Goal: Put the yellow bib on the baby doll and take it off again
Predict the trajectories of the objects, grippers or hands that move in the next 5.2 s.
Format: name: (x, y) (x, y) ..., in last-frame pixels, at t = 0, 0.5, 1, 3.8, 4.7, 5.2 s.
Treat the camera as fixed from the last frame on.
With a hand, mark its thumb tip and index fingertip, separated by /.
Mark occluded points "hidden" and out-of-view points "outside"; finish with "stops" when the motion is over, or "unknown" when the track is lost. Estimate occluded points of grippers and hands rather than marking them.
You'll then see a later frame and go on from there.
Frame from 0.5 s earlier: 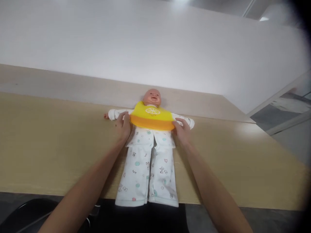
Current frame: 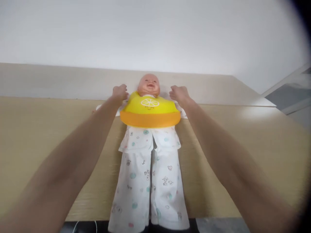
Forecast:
yellow bib with orange pocket: (150, 110) (150, 110) (150, 133) (146, 206) (145, 204) (150, 199)
baby doll in white pajamas: (151, 134) (150, 133) (150, 166) hidden hidden hidden
left hand: (127, 85)/(127, 89) (132, 79)/(142, 89) (126, 88)/(140, 93) (136, 149)/(135, 125) (139, 147)/(136, 125) (137, 144)/(137, 129)
right hand: (172, 86)/(172, 89) (162, 86)/(159, 91) (166, 99)/(160, 99) unknown

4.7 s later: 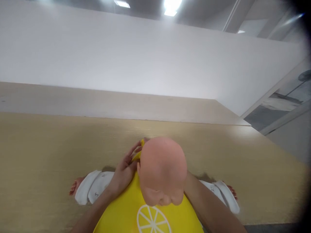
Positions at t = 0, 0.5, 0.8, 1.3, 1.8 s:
yellow bib with orange pocket: (150, 212) (154, 208) stops
left hand: (145, 158)/(142, 140) (142, 156)/(142, 144) (142, 159)/(144, 147) (138, 160)/(142, 148) (136, 161)/(141, 148)

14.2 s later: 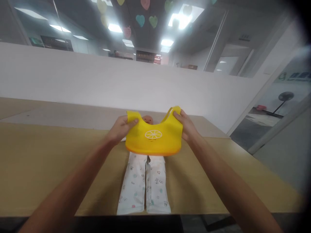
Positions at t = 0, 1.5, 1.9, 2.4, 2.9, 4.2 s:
yellow bib with orange pocket: (154, 137) (146, 139) (147, 140) (146, 143) (147, 145) (146, 146)
right hand: (173, 113)/(173, 111) (155, 122)/(153, 123) (154, 120)/(154, 122) (153, 124)/(154, 123) (151, 126)/(149, 126) (150, 124)/(148, 124)

